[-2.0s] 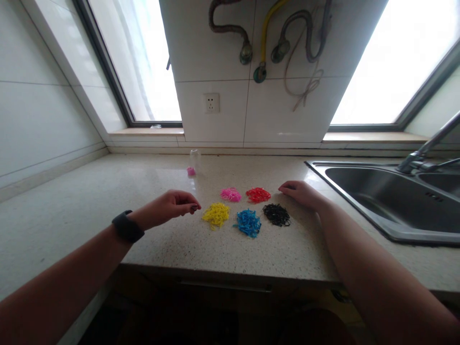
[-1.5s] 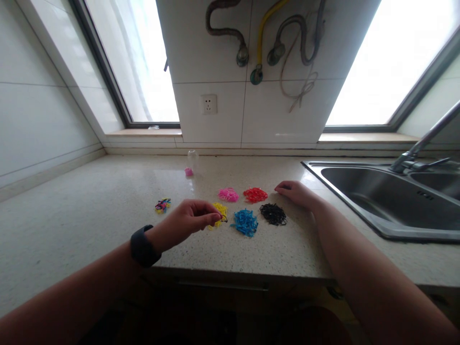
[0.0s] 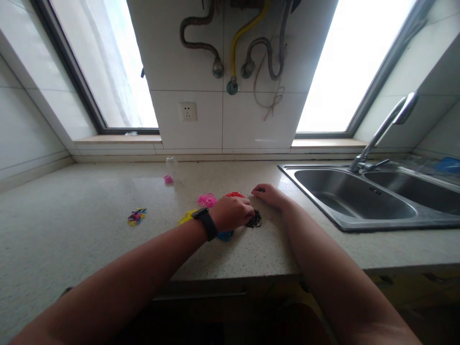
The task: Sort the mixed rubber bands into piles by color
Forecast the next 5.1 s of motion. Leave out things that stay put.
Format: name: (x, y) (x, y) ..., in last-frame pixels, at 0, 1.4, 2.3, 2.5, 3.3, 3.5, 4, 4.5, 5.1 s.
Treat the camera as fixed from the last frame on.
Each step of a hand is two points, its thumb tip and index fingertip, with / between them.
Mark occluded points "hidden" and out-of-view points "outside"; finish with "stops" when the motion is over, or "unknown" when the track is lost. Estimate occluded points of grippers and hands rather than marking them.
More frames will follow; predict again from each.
yellow rubber band: hidden hidden hidden hidden hidden hidden (156, 211) (161, 207) (223, 188)
left hand: (251, 217)/(250, 218) (200, 274)/(200, 271) (202, 291)/(202, 280) stops
right hand: (253, 192)/(252, 195) (251, 192)/(251, 194) (153, 215)/(154, 215) (146, 216)/(151, 213) (154, 213)/(155, 213) (157, 213)/(159, 213) (156, 211)/(159, 212) (161, 206)/(164, 207) (224, 187)/(224, 192)

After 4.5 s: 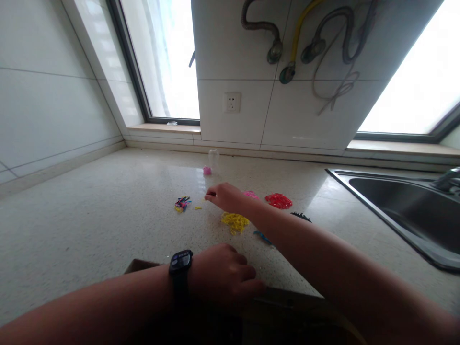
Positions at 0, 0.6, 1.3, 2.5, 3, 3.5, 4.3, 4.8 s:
yellow rubber band: (206, 199) (276, 190) (271, 200) (235, 208) hidden hidden hidden hidden
left hand: (256, 299)/(254, 287) (256, 295)/(255, 288) (257, 294)/(258, 288) (257, 295)/(256, 287) (256, 295)/(256, 288) (254, 294)/(257, 288) (194, 203)/(195, 203) (194, 207)/(194, 208)
right hand: (207, 198)/(207, 200) (278, 189)/(275, 194) (274, 198)/(269, 202) (246, 218)/(234, 210) (243, 220)/(232, 214) (299, 189)/(287, 184) (307, 192)/(299, 190) (307, 192)/(299, 190)

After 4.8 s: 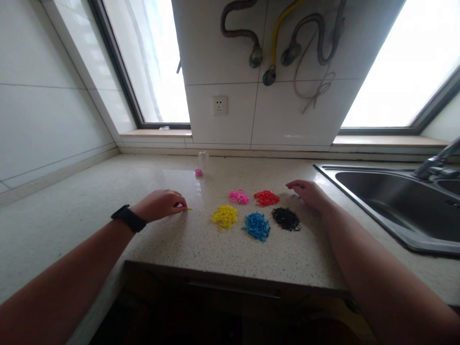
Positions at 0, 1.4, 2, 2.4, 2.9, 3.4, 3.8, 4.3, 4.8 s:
yellow rubber band: (189, 209) (229, 221) (215, 210) (216, 212) hidden hidden hidden hidden hidden
black rubber band: hidden hidden hidden hidden hidden hidden (175, 200) (177, 197) (184, 193)
left hand: (185, 208)/(185, 209) (227, 216)/(225, 222) (214, 211)/(213, 212) (214, 212)/(214, 213) (208, 205)/(209, 208) (176, 189)/(175, 191) (173, 202)/(172, 202) (174, 199)/(172, 201) (183, 193)/(181, 195)

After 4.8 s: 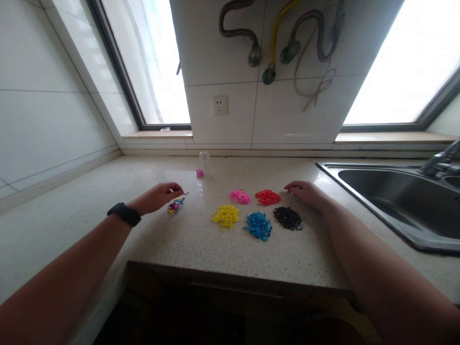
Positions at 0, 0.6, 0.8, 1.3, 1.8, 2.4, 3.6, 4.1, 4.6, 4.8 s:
black rubber band: (185, 194) (230, 205) (244, 214) (268, 218) (295, 220) hidden hidden hidden hidden hidden
left hand: (184, 194)/(182, 196) (226, 203)/(223, 207) (241, 209)/(236, 214) (270, 209)/(260, 216) (297, 219)/(290, 221) (295, 221)/(290, 224) (233, 272)/(238, 272) (236, 275)/(236, 271) stops
right hand: (291, 189)/(285, 190) (290, 189)/(283, 190) (289, 190)/(283, 191) (289, 190)/(282, 191) (289, 190)/(282, 191) (288, 190)/(282, 191) (244, 183)/(240, 184) (189, 203)/(187, 201) stops

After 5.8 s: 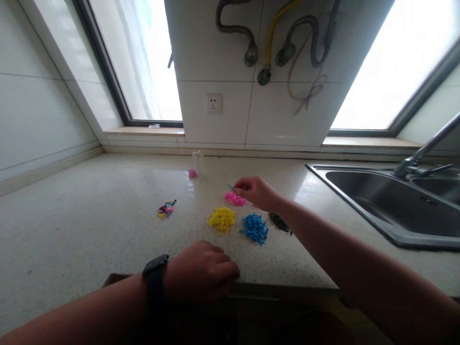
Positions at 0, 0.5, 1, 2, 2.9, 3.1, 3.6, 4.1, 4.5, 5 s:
blue rubber band: (231, 188) (267, 185) (259, 203) (256, 225) hidden hidden hidden hidden hidden hidden
left hand: (232, 280)/(234, 279) (231, 278)/(236, 280) (230, 277)/(236, 281) (227, 278)/(233, 282) (227, 278)/(233, 282) (228, 278)/(234, 281) (229, 279)/(234, 282) (183, 202)/(182, 201) (167, 202)/(163, 205) (169, 205)/(164, 208)
right hand: (232, 191)/(233, 194) (266, 190)/(265, 192) (262, 203)/(261, 201) (255, 227)/(254, 227) (283, 185)/(281, 187) (283, 192)/(281, 192) stops

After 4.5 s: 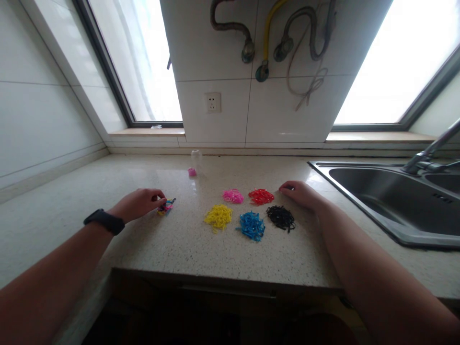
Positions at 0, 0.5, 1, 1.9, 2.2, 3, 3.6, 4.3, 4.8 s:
blue rubber band: hidden hidden hidden hidden (171, 204) (172, 204) (225, 221) (249, 246) (247, 237)
left hand: (167, 200)/(164, 203) (168, 203)/(164, 206) (167, 201)/(165, 202) (170, 204)/(169, 204) (169, 204)/(167, 204) (172, 204)/(170, 204) (222, 222)/(217, 223) (243, 244)/(238, 248) (243, 240)/(238, 242)

